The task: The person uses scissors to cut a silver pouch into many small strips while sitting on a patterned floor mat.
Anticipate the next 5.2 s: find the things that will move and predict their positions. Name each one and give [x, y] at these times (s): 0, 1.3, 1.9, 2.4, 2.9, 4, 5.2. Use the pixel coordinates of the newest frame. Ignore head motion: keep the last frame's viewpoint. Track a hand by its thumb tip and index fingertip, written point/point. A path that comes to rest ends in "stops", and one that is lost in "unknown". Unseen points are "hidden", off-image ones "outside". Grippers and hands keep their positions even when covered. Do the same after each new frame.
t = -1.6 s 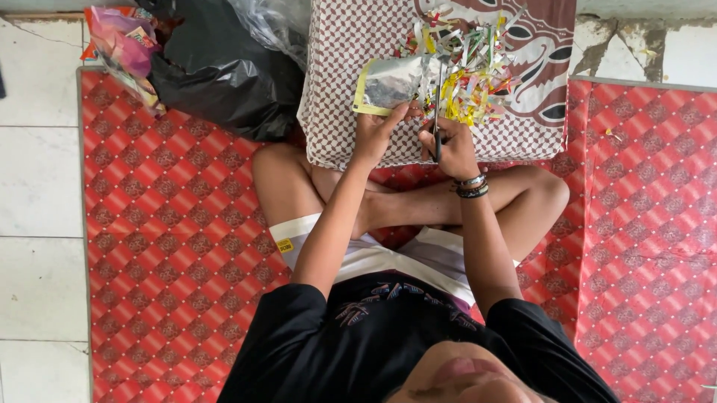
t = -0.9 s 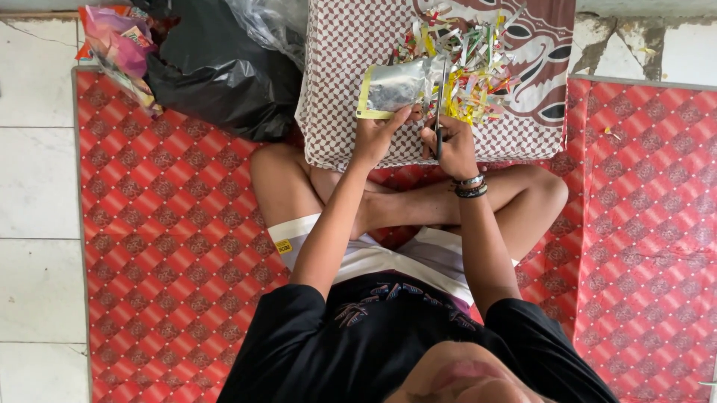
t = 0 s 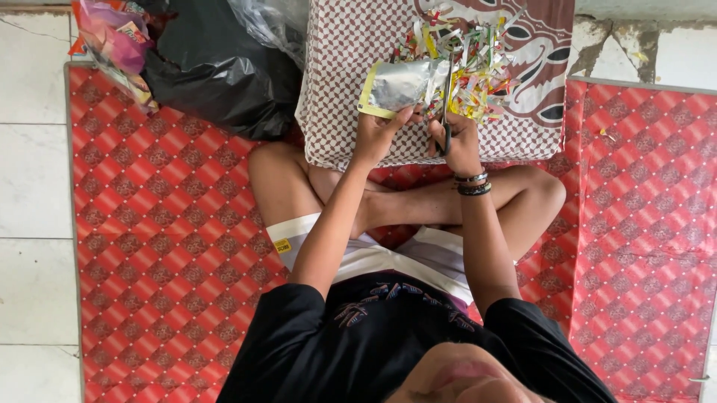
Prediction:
silver pouch with yellow edge: [397, 87] [372, 81] [373, 89] [370, 83] [372, 90] [377, 87] [367, 93]
black-handled scissors: [446, 110] [520, 82] [520, 97] [512, 97] [505, 98] [420, 125] [412, 114]
left hand: [415, 112]/[411, 99] [390, 105]/[385, 83] [395, 104]/[393, 85] [392, 102]/[392, 83] [394, 106]/[395, 89] [400, 109]/[389, 80] [391, 113]/[384, 86]
right hand: [426, 119]/[425, 132] [494, 75]/[506, 95] [513, 88]/[522, 81] unknown

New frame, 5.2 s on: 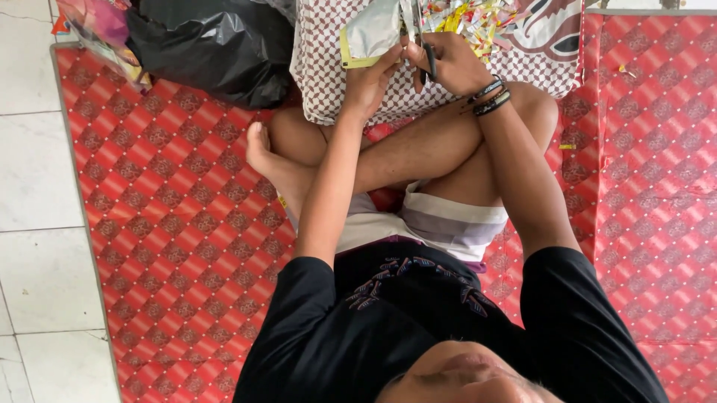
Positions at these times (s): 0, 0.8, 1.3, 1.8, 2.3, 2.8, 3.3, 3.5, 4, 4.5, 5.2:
right hand: [403, 47]/[417, 72] [400, 53]/[416, 75] [399, 54]/[417, 76] [400, 54]/[415, 78] [402, 54]/[419, 77] [402, 52]/[426, 74] [404, 58]/[422, 81] [401, 72]/[421, 90] [400, 57]/[411, 76] [400, 55]/[422, 74] [399, 57]/[423, 74]

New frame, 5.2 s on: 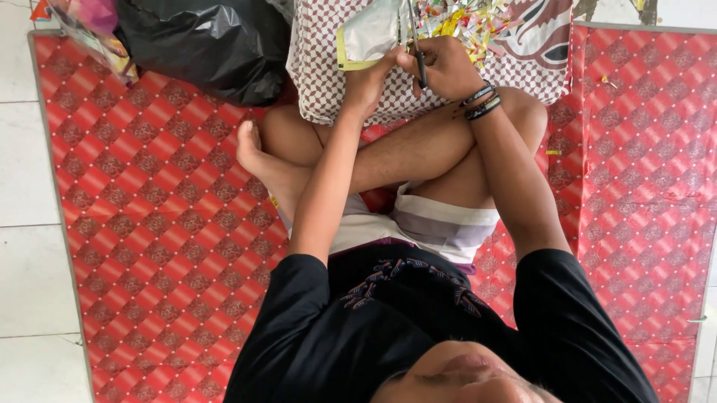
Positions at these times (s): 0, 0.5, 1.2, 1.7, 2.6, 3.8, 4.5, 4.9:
silver pouch with yellow edge: [369, 34] [366, 43] [356, 27] [342, 22] [367, 8] outside outside [373, 4]
black-handled scissors: [417, 48] [435, 65] [394, 62] [400, 62] [439, 58] [461, 28] [450, 32] [444, 28]
left hand: [401, 50]/[387, 24] [400, 46]/[391, 29] [386, 40]/[389, 40] [371, 43]/[369, 31] [378, 46]/[376, 55] [402, 15]/[397, 15] outside/[405, 4] [404, 14]/[392, 5]
right hand: [395, 57]/[417, 75] [412, 58]/[429, 79] [367, 66]/[393, 86] [383, 78]/[412, 98] [433, 79]/[439, 92] [443, 41]/[451, 60] [426, 58]/[438, 55] [412, 49]/[422, 44]

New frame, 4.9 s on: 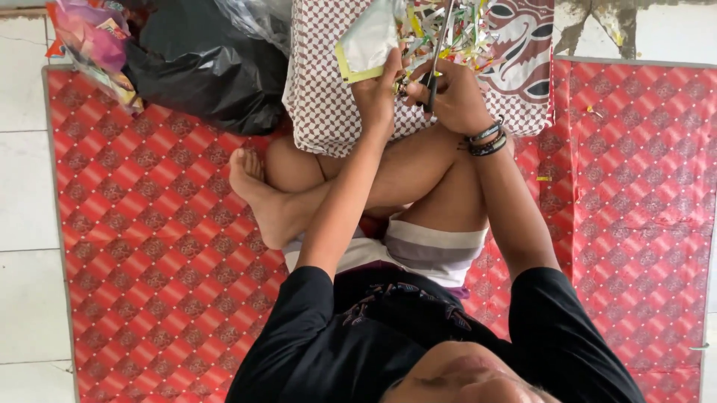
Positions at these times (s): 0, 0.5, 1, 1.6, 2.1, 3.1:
silver pouch with yellow edge: [367, 44] [369, 55] [387, 60] [395, 66] [394, 66] [378, 62]
black-handled scissors: [436, 67] [421, 86] [423, 83] [430, 79] [428, 78] [425, 85]
left hand: [397, 54]/[386, 44] [398, 70]/[381, 54] [412, 82]/[401, 70] [419, 90]/[399, 55] [420, 91]/[406, 62] [404, 82]/[382, 56]
right hand: [405, 86]/[415, 81] [403, 98]/[407, 105] [404, 96]/[412, 113] [411, 86]/[420, 107] [411, 87]/[423, 105] [409, 94]/[418, 117]

